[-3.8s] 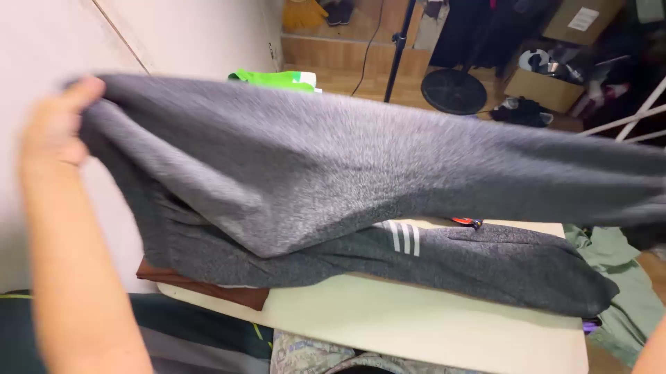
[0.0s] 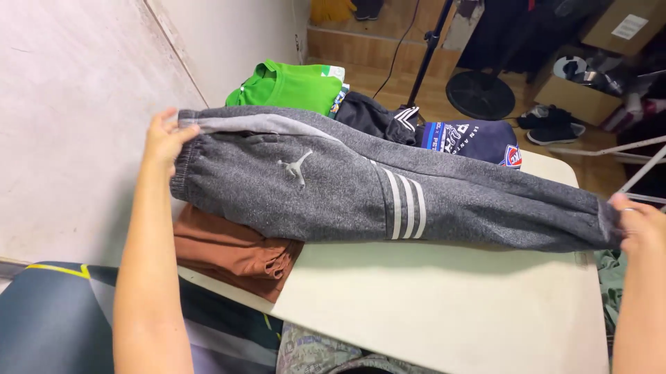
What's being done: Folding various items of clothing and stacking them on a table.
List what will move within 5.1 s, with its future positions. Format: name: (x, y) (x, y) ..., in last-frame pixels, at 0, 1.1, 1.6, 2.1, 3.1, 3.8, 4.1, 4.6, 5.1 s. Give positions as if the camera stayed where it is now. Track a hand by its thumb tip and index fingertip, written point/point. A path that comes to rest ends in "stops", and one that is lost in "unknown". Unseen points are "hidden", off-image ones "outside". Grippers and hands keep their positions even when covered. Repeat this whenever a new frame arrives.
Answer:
gray sweatpants with white stripes: (380, 192) (367, 205) (388, 237) (391, 239) (387, 251) (382, 251) (385, 256) (373, 254) (382, 264)
left hand: (194, 126)/(174, 108) (84, 104)/(83, 91) (200, 168)/(183, 160) (177, 166)/(172, 166) (373, 228)/(370, 219) (375, 220)/(374, 207) (380, 230)/(375, 216) (372, 229)/(368, 218) (366, 266)/(363, 253)

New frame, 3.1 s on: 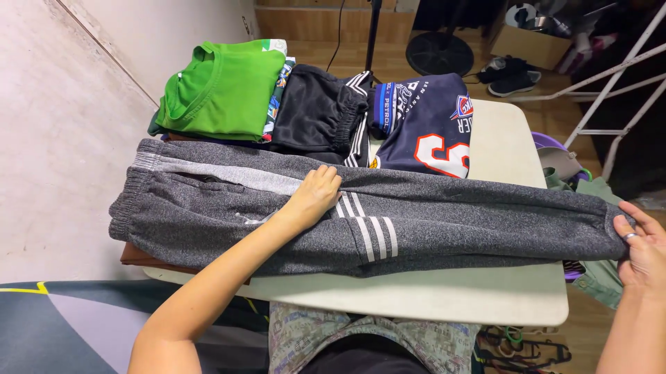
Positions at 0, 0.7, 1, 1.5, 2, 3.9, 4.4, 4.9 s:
gray sweatpants with white stripes: (359, 216) (354, 217) (355, 220) (345, 221) (353, 228) (375, 220) (319, 149) (346, 211)
left hand: (340, 195)/(335, 187) (339, 187)/(335, 173) (346, 197)/(339, 183) (339, 197)/(333, 186) (331, 230)/(325, 218) (245, 191)/(244, 156) (48, 128)/(45, 100) (168, 244)/(171, 239)
right hand: (615, 219)/(623, 208) (636, 214)/(636, 213) (458, 182)/(465, 153) (578, 206)/(592, 212) (629, 247)/(639, 242) unknown

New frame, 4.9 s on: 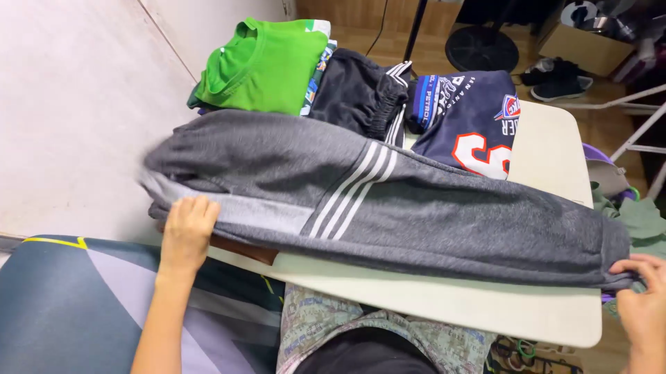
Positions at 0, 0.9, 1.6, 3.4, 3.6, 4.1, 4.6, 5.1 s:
gray sweatpants with white stripes: (375, 203) (362, 210) (367, 209) (379, 213) (375, 211) (378, 208) (346, 197) (326, 191)
left hand: (203, 214)/(206, 209) (368, 266)/(360, 254) (493, 262)/(497, 216) (431, 175)/(430, 173) (425, 180)/(425, 180) (421, 157)/(422, 151) (491, 233)/(485, 188) (464, 297)/(458, 289)
right hand: (621, 289)/(617, 277) (622, 260)/(642, 256) (646, 242)/(636, 254) outside (641, 232)/(639, 246) outside (557, 174)/(558, 186) (393, 212)/(393, 210)

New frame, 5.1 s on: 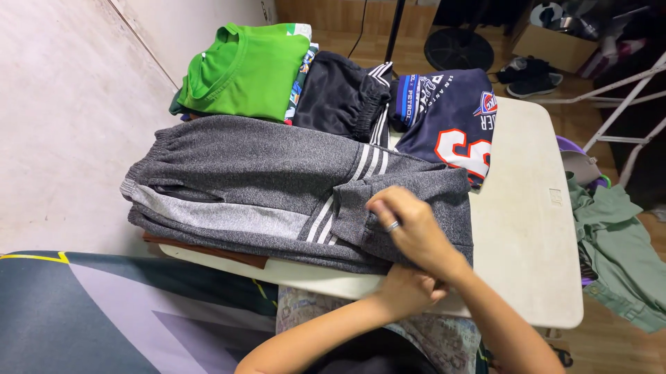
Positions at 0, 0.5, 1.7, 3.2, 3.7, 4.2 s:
gray sweatpants with white stripes: (307, 192) (311, 194) (315, 196) (321, 189) (356, 134) (433, 194)
left hand: (447, 288)/(442, 280) (436, 243)/(446, 238) (394, 204)/(386, 174) (365, 237)/(368, 204) (176, 177)/(181, 154) (285, 251)/(299, 224)
right hand: (372, 210)/(373, 207) (419, 181)/(434, 187) (446, 168)/(453, 169) (491, 220)/(490, 159) (564, 126)/(545, 75) (654, 239)/(640, 191)

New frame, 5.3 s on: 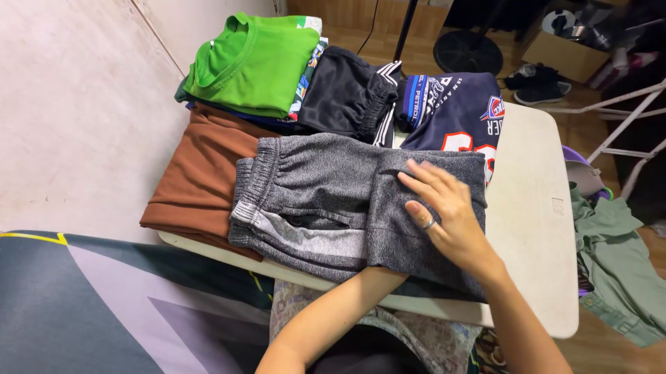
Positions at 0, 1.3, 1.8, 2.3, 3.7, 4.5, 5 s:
gray sweatpants with white stripes: (364, 213) (365, 216) (369, 214) (370, 213) (377, 219) (384, 216) (379, 223)
left hand: (417, 212)/(427, 194) (479, 297)/(490, 290) (478, 308)/(491, 304) (404, 237)/(381, 198) (406, 212)/(398, 182) (439, 246)/(442, 233) (369, 283)/(381, 277)
right hand: (403, 212)/(397, 183) (476, 167)/(474, 163) (465, 154)/(463, 154) (440, 161)/(445, 159) (487, 221)/(483, 212) (407, 138)/(385, 130) (348, 191)/(341, 159)

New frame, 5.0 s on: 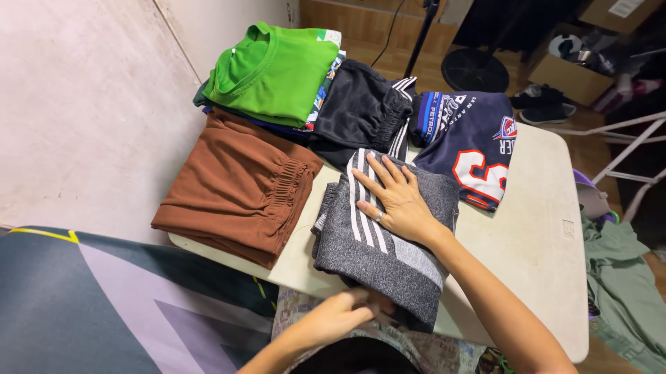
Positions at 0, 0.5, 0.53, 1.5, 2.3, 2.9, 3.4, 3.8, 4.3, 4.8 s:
gray sweatpants with white stripes: (387, 237) (399, 241) (400, 242) (386, 239) outside (268, 26) (264, 47) (256, 45) stops
left hand: (377, 299)/(389, 293) (372, 215)/(354, 181) (371, 217)/(349, 180) (360, 219)/(346, 205) outside (212, 11)/(223, 10) (219, 17)/(216, 18) outside (304, 19)/(296, 10) (418, 15)/(418, 4)
right hand: (358, 205)/(353, 172) (380, 194)/(372, 169) (383, 191)/(376, 168) (424, 183)/(418, 171) (526, 186)/(507, 177) (495, 179)/(477, 176) (490, 178)/(470, 176) (495, 171)/(475, 171) (484, 172)/(464, 172) (610, 209)/(606, 202)

